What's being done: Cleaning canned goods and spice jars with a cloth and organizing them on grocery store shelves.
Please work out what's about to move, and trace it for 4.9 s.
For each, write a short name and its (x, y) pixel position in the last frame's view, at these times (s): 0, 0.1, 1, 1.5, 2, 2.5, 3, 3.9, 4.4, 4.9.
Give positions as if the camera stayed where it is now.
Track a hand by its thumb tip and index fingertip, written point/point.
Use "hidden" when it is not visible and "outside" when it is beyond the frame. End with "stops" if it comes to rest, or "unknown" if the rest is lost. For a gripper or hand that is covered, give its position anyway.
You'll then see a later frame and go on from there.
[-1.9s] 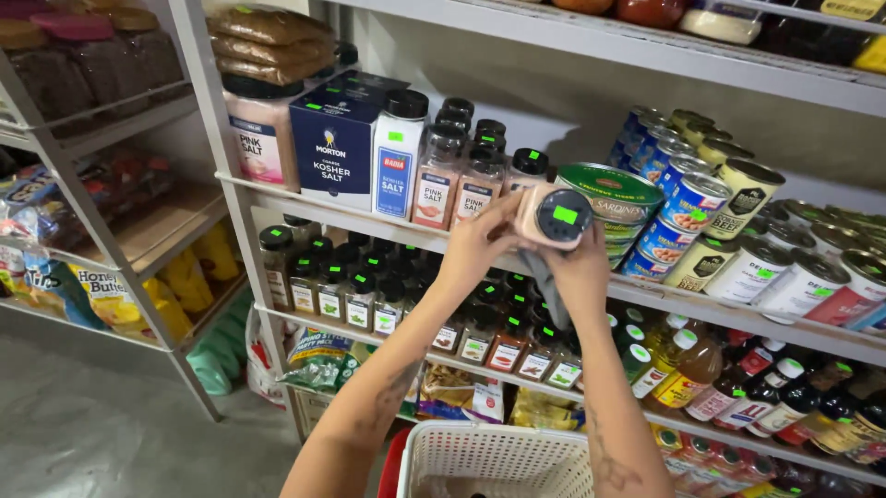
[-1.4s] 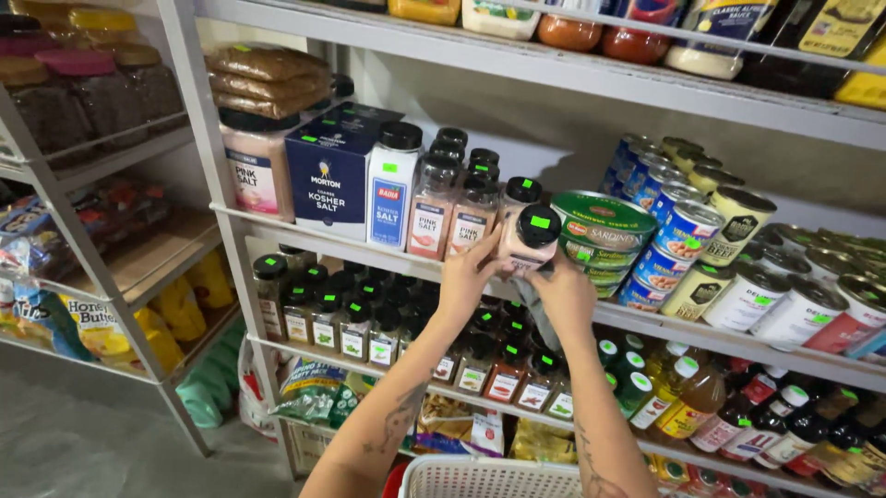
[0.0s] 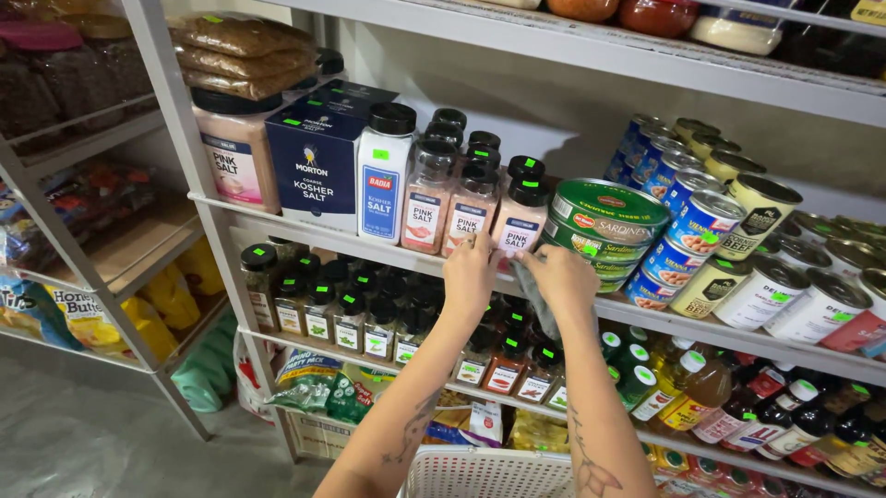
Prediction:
grey cleaning cloth: (534, 297) (536, 301) (535, 300) (536, 303) (541, 296) (594, 322) (593, 321) (593, 322) (532, 466) outside
left hand: (502, 255)/(487, 251) (501, 254)/(487, 254) (506, 257)/(503, 254) (505, 256)/(491, 239) (512, 260)/(497, 245) (559, 274)/(540, 255) (569, 277)/(543, 255) (570, 280)/(548, 252) (508, 450)/(509, 435) outside
right hand: (521, 258)/(533, 268) (520, 260)/(532, 269) (525, 266)/(525, 264) (524, 267)/(529, 262) (544, 259)/(549, 258) (604, 275)/(626, 266) (606, 280)/(631, 269) (607, 282)/(630, 264) (527, 429)/(534, 427) outside

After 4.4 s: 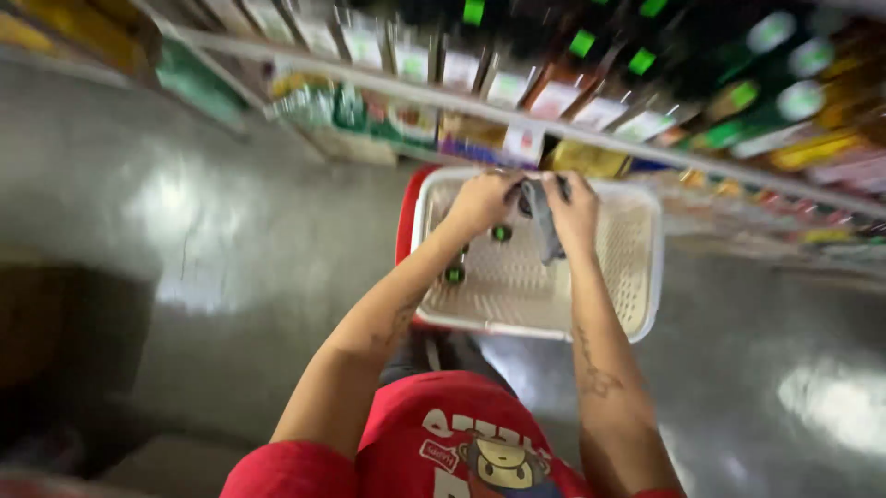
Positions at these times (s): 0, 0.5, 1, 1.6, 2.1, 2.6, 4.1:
grey cleaning cloth: (541, 219) (461, 267) (476, 274) (544, 237) (498, 248) (482, 268) (508, 269)
pink salt jar with black lid: hidden hidden (468, 263) (502, 244) (503, 189) (509, 188) (515, 168)
left hand: (516, 200)/(520, 183) (455, 261)/(451, 249) (463, 256)/(455, 244) (500, 282)/(499, 207) (479, 174)/(488, 140) (477, 124)/(494, 118) (480, 104)/(507, 107)
right hand: (543, 180)/(552, 177) (464, 256)/(470, 239) (464, 255)/(484, 235) (549, 175)/(550, 169) (531, 180)/(552, 144) (555, 200)/(533, 182) (606, 184)/(558, 158)

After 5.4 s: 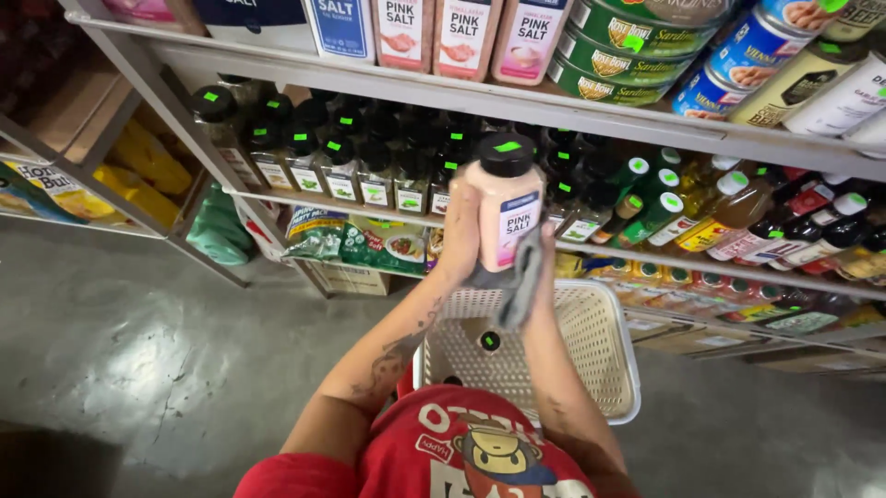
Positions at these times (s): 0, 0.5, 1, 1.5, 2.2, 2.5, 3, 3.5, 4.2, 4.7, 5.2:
grey cleaning cloth: (518, 281) (550, 257) (517, 226) (527, 235) (515, 292) (532, 296) (539, 276) (580, 110) (564, 98) (572, 136) (566, 123)
pink salt jar with black lid: (530, 36) (530, 36) (530, 36) (530, 36) (530, 36) (530, 36) (530, 36) (530, 36) (530, 36) outside outside
pink salt jar with black lid: (504, 203) (508, 216) (500, 202) (502, 235) (503, 223) (509, 228) (553, 186) outside outside (542, 10) (538, 9)
left hand: (476, 183)/(491, 163) (493, 206)/(479, 161) (499, 203)/(491, 171) (528, 268)/(510, 200) (469, 191)/(489, 171) (451, 186)/(486, 178) (540, 231)/(541, 120) (536, 57)/outside (510, 46)/outside (511, 64)/(498, 26) (509, 66)/(492, 53)
right hand: (550, 231)/(529, 217) (481, 215)/(518, 189) (537, 195)/(544, 161) (520, 201)/(523, 189) (520, 208)/(527, 184) (506, 225)/(510, 190) (510, 231)/(552, 196) (537, 48)/outside (533, 39)/outside (540, 71)/(571, 50) (543, 65)/(565, 65)

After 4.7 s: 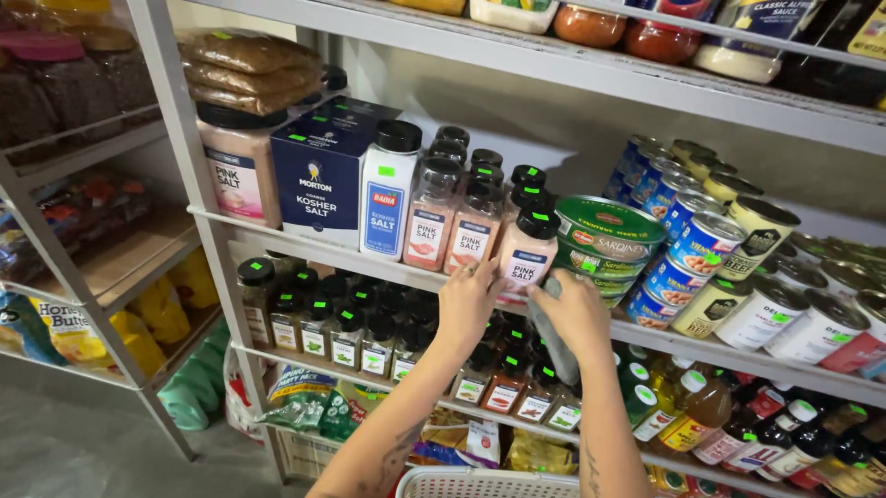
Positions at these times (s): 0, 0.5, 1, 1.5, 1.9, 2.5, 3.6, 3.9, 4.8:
grey cleaning cloth: (551, 339) (546, 329) (547, 338) (545, 339) (551, 345) (551, 345) (553, 347) (551, 346) outside
left hand: (505, 285)/(497, 261) (504, 285)/(492, 277) (503, 286)/(488, 279) (503, 286)/(489, 283) (506, 284)/(498, 287) (500, 283)/(500, 285) (528, 289)/(506, 271) (526, 290)/(503, 271) outside
right hand: (526, 292)/(547, 279) (528, 289)/(544, 289) (531, 287)/(540, 289) (533, 292)/(542, 297) (530, 301)/(530, 292) (531, 299)/(526, 287) (534, 302)/(527, 283) (532, 301)/(524, 282) outside

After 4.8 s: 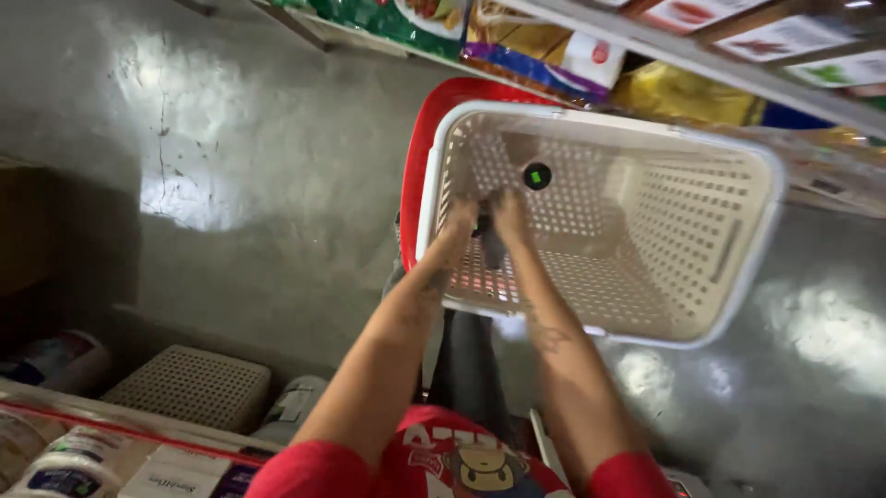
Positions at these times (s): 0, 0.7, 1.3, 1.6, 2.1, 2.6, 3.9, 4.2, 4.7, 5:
grey cleaning cloth: (491, 242) (511, 197) (664, 82) (611, 88) outside (571, 121) (532, 131) outside (607, 69) (690, 3)
pink salt jar with black lid: (479, 224) (490, 178) (569, 123) (591, 13) (567, 34) (553, 27) outside (583, 18) outside outside
left hand: (476, 203)/(472, 204) (485, 204)/(487, 139) (575, 202)/(554, 18) (566, 20)/outside outside outside outside outside outside outside
right hand: (493, 193)/(502, 191) (502, 183)/(517, 154) outside/(698, 3) (580, 120)/(641, 23) (649, 12)/outside (615, 76)/(616, 45) (715, 19)/outside outside (671, 10)/outside outside

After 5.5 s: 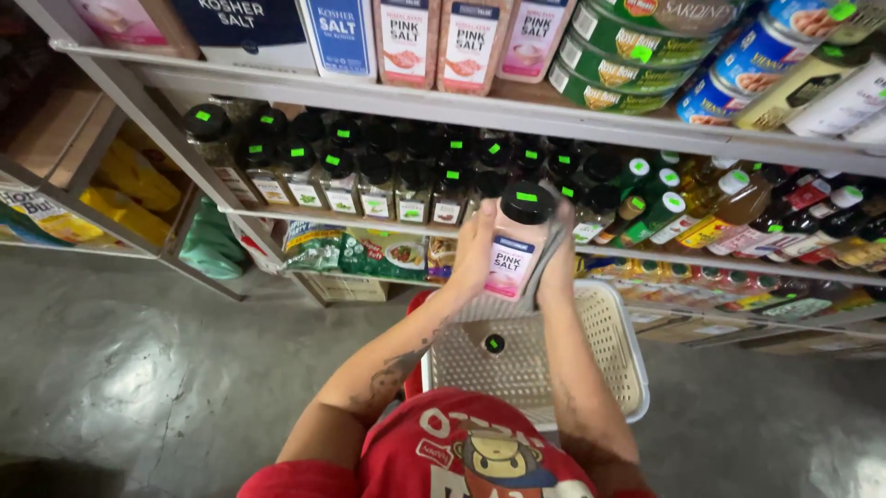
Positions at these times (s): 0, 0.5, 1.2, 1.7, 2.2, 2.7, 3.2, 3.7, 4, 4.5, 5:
grey cleaning cloth: (533, 277) (534, 228) (547, 242) (500, 296) (554, 255) (581, 132) (572, 120) (569, 123) (567, 117) (562, 121) (563, 107)
pink salt jar with black lid: (516, 242) (492, 218) (513, 242) (503, 225) (553, 177) (578, 3) (553, 9) (541, 12) (542, 9) (539, 13) outside
left hand: (498, 203)/(506, 196) (458, 174)/(500, 196) (518, 216)/(505, 188) (490, 227)/(494, 170) (557, 236)/(554, 115) (532, 55)/outside (512, 63)/(509, 1) (516, 64)/(499, 27) (517, 62)/(496, 47) (516, 61)/(494, 55) (534, 65)/(524, 59)
right hand: (536, 213)/(540, 198) (496, 260)/(528, 225) (536, 239)/(557, 220) (522, 235)/(511, 230) (515, 227)/(571, 172) (539, 69)/outside (536, 74)/(575, 38) (534, 77)/(570, 60) (534, 72)/(571, 66) (538, 67)/(567, 65) (548, 68)/(558, 59)

